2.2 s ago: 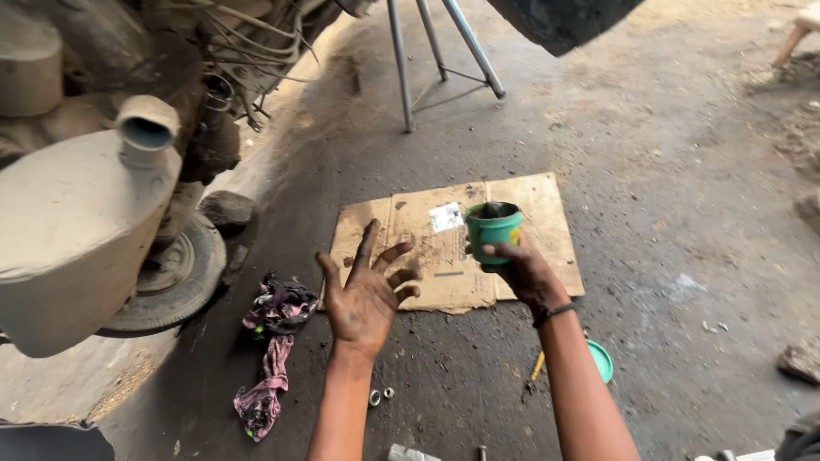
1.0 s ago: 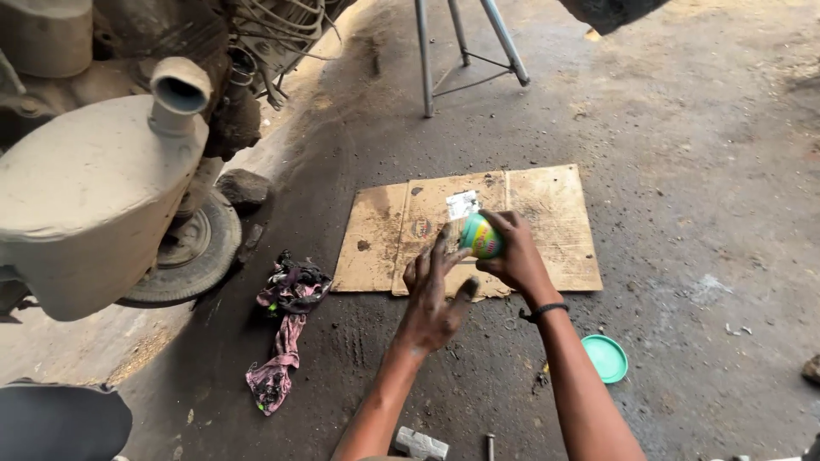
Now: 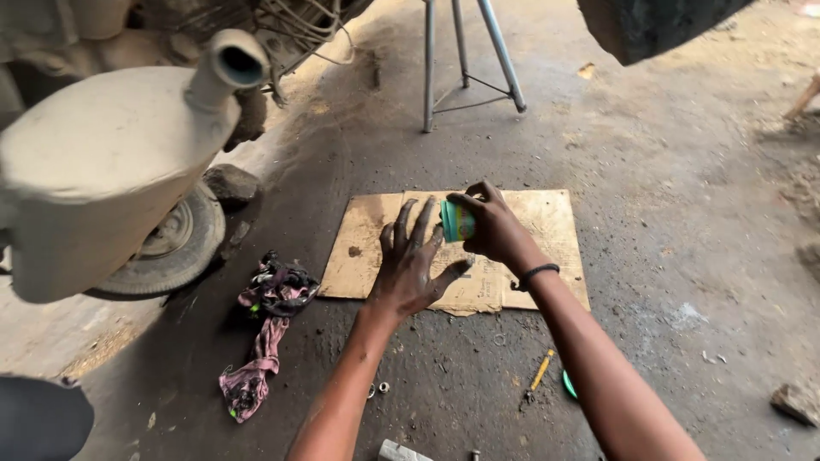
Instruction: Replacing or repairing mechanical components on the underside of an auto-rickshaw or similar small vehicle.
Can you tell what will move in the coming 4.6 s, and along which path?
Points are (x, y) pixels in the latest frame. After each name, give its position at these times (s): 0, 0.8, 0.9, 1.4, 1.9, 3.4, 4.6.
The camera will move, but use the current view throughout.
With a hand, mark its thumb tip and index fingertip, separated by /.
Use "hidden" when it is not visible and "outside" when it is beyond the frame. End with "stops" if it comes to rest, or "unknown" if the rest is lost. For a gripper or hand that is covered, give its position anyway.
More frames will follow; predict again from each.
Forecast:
green grease tub: (459, 220) (471, 211) (454, 238) (434, 237) (439, 239) (707, 313) (524, 316)
green plastic lid: (569, 384) (569, 384) (569, 384) (569, 384) hidden (645, 388) (508, 309)
left hand: (467, 265)/(439, 233) (347, 258)/(422, 237) (355, 256)/(431, 232) (404, 234)/(434, 239) (409, 241)/(369, 246) (640, 419)/(668, 349) (529, 304)/(486, 263)
right hand: (466, 240)/(446, 196) (469, 237)/(466, 201) (460, 259)/(452, 220) (452, 268)/(438, 209) (445, 270)/(430, 215) (683, 338)/(724, 292) (546, 330)/(522, 293)

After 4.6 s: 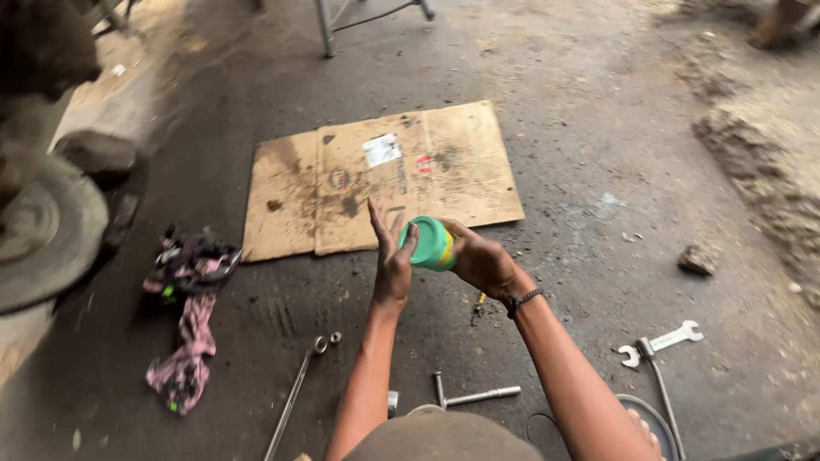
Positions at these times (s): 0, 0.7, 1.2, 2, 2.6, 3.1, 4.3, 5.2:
green grease tub: (433, 245) (242, 334) (210, 367) (194, 398) stops
green plastic lid: (420, 241) (222, 339) (195, 370) (179, 400) stops
dark purple rag: hidden outside outside (219, 330) (272, 311) (375, 226) (271, 273) (324, 361)
left hand: (439, 232)/(394, 198) (212, 348)/(152, 353) outside (298, 304)/(271, 287) (246, 259)/(310, 222) (231, 243)/(325, 203) (317, 270)/(323, 206) (340, 227)/(303, 219)
right hand: (453, 254)/(430, 222) (240, 309)/(249, 294) (213, 345)/(212, 322) (271, 280)/(265, 272) (323, 224)/(353, 206) (377, 193)/(360, 192) (342, 220)/(331, 199) (354, 262)/(353, 281)

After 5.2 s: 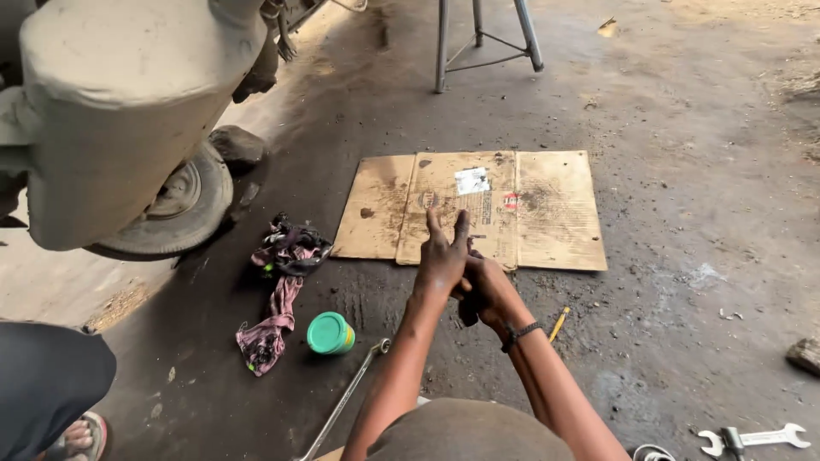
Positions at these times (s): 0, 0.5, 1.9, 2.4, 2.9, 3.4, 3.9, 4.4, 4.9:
green grease tub: (332, 336) (332, 336) (332, 336) (288, 402) (275, 401) (243, 425) stops
green plastic lid: (327, 332) (327, 332) (327, 332) (285, 389) (277, 395) (245, 406) stops
dark purple rag: (471, 297) (477, 233) outside stops
long ring spanner: (343, 400) (343, 400) (343, 400) (343, 400) (343, 400) (343, 400) (279, 376) (246, 449) (246, 449)
cylindrical metal joint cup: (653, 455) (653, 455) (653, 455) (674, 440) (800, 269) (705, 308) (705, 308) hidden hidden
steel sledge hammer: (432, 414) (432, 414) (432, 414) (432, 414) (432, 414) (432, 414) (424, 392) (382, 447) outside
left hand: (459, 214)/(418, 208) (483, 254)/(462, 227) (354, 346)/(299, 303) (306, 404)/(268, 368) (306, 405)/(266, 377) (341, 376)/(318, 343) (297, 402)/(271, 370) outside outside
right hand: (465, 248)/(461, 264) (457, 211)/(465, 218) (586, 432)/(579, 368) outside/(699, 437) outside (713, 290)/(704, 261) (451, 399)/(437, 375) (357, 418)/(347, 405) outside

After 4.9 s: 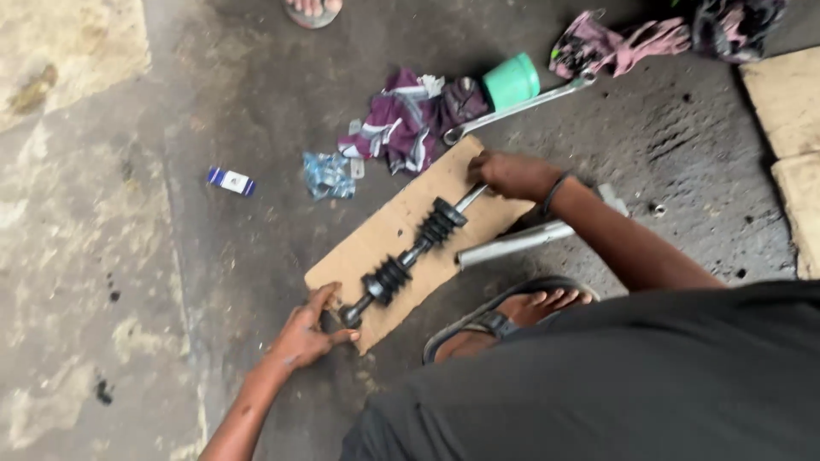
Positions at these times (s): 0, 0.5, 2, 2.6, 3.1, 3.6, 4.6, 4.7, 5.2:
dark purple rag: (464, 100) (464, 100) (464, 100) (436, 80) (580, 111) (719, 66) (771, 102) (699, 76) (735, 285)
long ring spanner: (519, 108) (519, 108) (519, 108) (583, 127) (751, 127) (796, 175) outside outside outside
drive shaft with rubber boots: (413, 254) (392, 235) (666, 202) stops
purple cloth with white stripes: (400, 122) (400, 122) (417, 118) (422, 99) stops
left hand: (358, 330)/(336, 279) (335, 293)/(331, 270) (433, 102)/(429, 85) (389, 31)/(392, 35) (611, 21)/(618, 11) (810, 49)/(811, 20) outside (819, 13)/outside outside
right hand: (498, 192)/(472, 185) (493, 197)/(480, 177) (544, 121)/(543, 89) (592, 131)/(598, 124) (749, 144)/(741, 144) (791, 156)/(779, 159) outside outside outside

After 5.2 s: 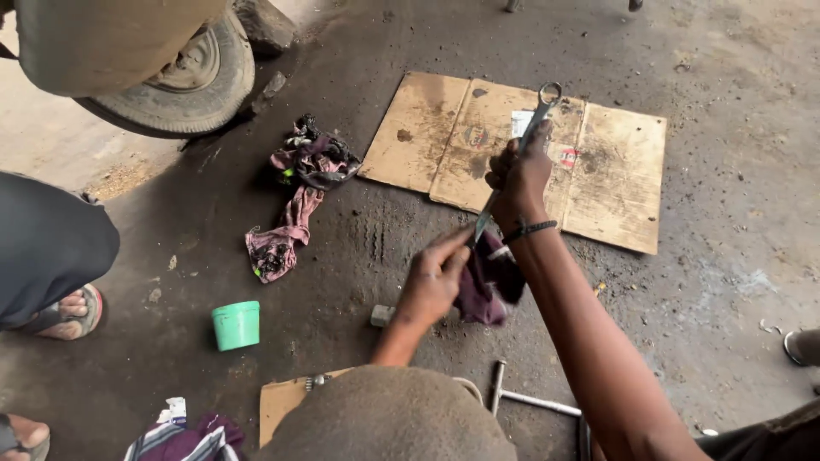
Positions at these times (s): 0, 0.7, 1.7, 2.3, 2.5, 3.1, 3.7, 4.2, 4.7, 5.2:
dark purple rag: (487, 279) (410, 284) (478, 270) (445, 247) (433, 277) (458, 281) (439, 265) (443, 288) (355, 233) (440, 204)
long ring spanner: (512, 169) (515, 171) (516, 168) (515, 182) (517, 184) (514, 181) (525, 177) (503, 194) (494, 224) (482, 274)
left hand: (467, 252)/(474, 228) (385, 227)/(383, 239) (455, 263)/(464, 231) (442, 247)/(442, 244) (428, 236)/(425, 236) (449, 266)/(442, 248) (420, 259)/(432, 243) (420, 266)/(424, 253) (318, 242)/(325, 214) (445, 177)/(414, 146)
right hand: (556, 125)/(523, 157) (577, 124)/(539, 161) (545, 123)/(548, 156) (553, 151)/(541, 171) (553, 153)/(545, 175) (540, 137)/(533, 175) (552, 140)/(553, 167) (534, 150)/(532, 180) (484, 168)/(468, 205) (456, 216)/(449, 231)

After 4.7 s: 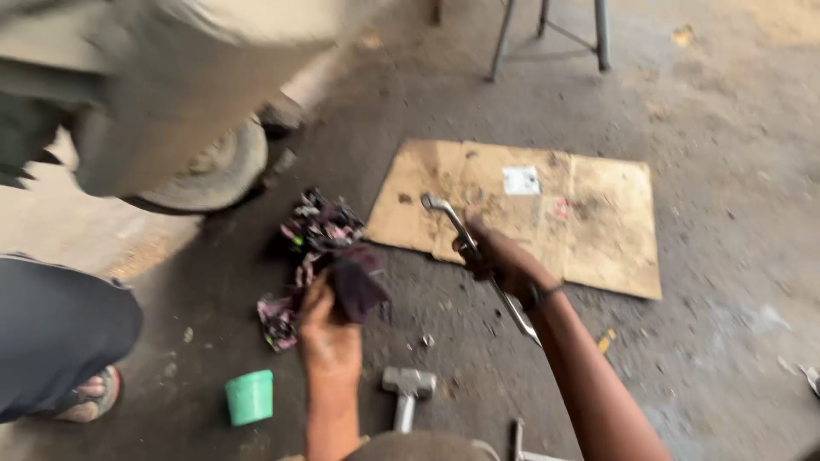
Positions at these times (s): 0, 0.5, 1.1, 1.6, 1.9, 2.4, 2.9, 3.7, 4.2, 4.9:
dark purple rag: (359, 282) (436, 251) (427, 235) (422, 247) (371, 229) (469, 256) (496, 225) (535, 280) (488, 234) (448, 265)
long ring spanner: (487, 266) (480, 314) (483, 298) (481, 270) (499, 244) (579, 196) (607, 191) (623, 176) (625, 182) (611, 224)
left hand: (326, 292)/(331, 266) (439, 226)/(410, 201) (417, 222)/(420, 196) (403, 213)/(407, 207) (367, 210)/(378, 197) (474, 214)/(473, 199) (507, 228)/(514, 208) (556, 243)/(560, 245) (473, 232)/(484, 227) (508, 238)/(495, 215)
right hand: (474, 216)/(462, 250) (452, 260)/(446, 275) (461, 252)/(478, 274) (448, 245)/(455, 263) (465, 239)/(472, 250) (513, 220)/(518, 222) (553, 215)/(553, 219) (567, 204)/(566, 208) (549, 193)/(561, 204) (515, 227)/(530, 228)

